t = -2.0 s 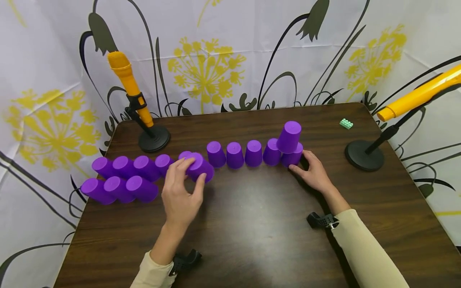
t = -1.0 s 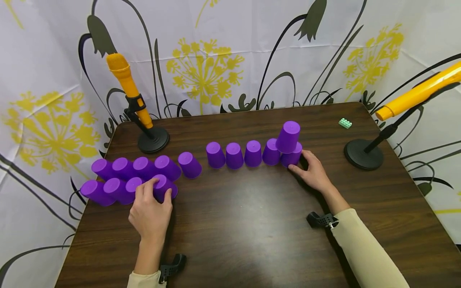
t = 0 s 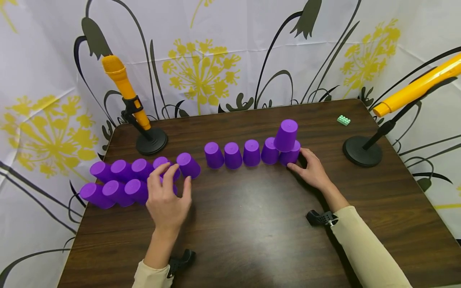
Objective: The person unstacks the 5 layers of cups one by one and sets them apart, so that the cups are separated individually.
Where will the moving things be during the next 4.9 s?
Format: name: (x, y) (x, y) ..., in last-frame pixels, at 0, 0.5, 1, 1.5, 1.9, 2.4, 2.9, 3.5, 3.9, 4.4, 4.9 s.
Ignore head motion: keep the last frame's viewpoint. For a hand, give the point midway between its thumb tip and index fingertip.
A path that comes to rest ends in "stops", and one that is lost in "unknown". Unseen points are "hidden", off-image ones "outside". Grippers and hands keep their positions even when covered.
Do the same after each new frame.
purple plastic cup: (287, 135) (287, 135) (287, 134) (280, 139) (222, 167) (185, 183) stops
left hand: (176, 170) (262, 145) (282, 133) (272, 137) (215, 163) (178, 179) (179, 180) (175, 178) (208, 168) (210, 152) (207, 149)

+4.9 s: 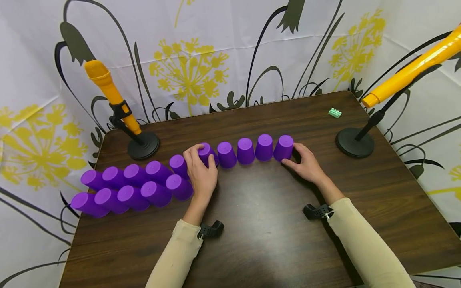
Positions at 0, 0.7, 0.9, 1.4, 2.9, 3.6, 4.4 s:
purple plastic cup: (207, 154) (138, 210) (95, 230) (88, 229) (81, 229) stops
purple plastic cup: (226, 154) (226, 154) (226, 154) (226, 154) (227, 155) (218, 178) (112, 228)
left hand: (200, 150) (123, 206) (83, 225) (75, 224) (221, 151) (211, 174) (103, 221)

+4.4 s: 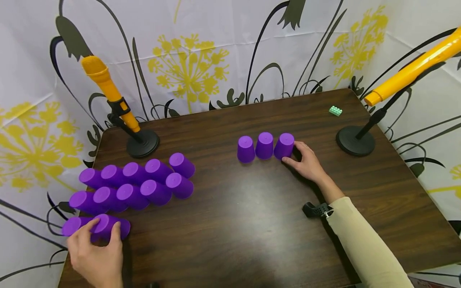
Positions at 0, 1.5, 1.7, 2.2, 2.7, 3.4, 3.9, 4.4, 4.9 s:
purple plastic cup: (246, 149) (246, 149) (246, 149) (246, 149) (243, 158) (146, 216) (135, 219) (133, 220) (129, 218)
left hand: (101, 220) (199, 182) (222, 167) (240, 150) (234, 155) (138, 213) (124, 214) (123, 215) (113, 218)

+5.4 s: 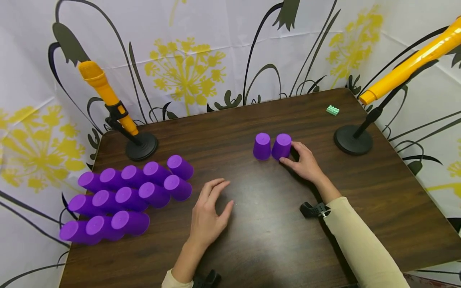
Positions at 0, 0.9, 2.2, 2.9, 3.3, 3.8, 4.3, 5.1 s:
purple plastic cup: (262, 146) (263, 146) (161, 213) (154, 219) stops
purple plastic cup: (281, 146) (281, 146) (281, 146) (281, 146) (280, 148) (231, 177) (186, 209) (177, 212)
left hand: (220, 188) (258, 145) (153, 209) (145, 214) (145, 214) stops
right hand: (273, 151) (273, 150) (273, 151) (273, 151) (273, 151) (225, 178) (182, 209) (175, 211)

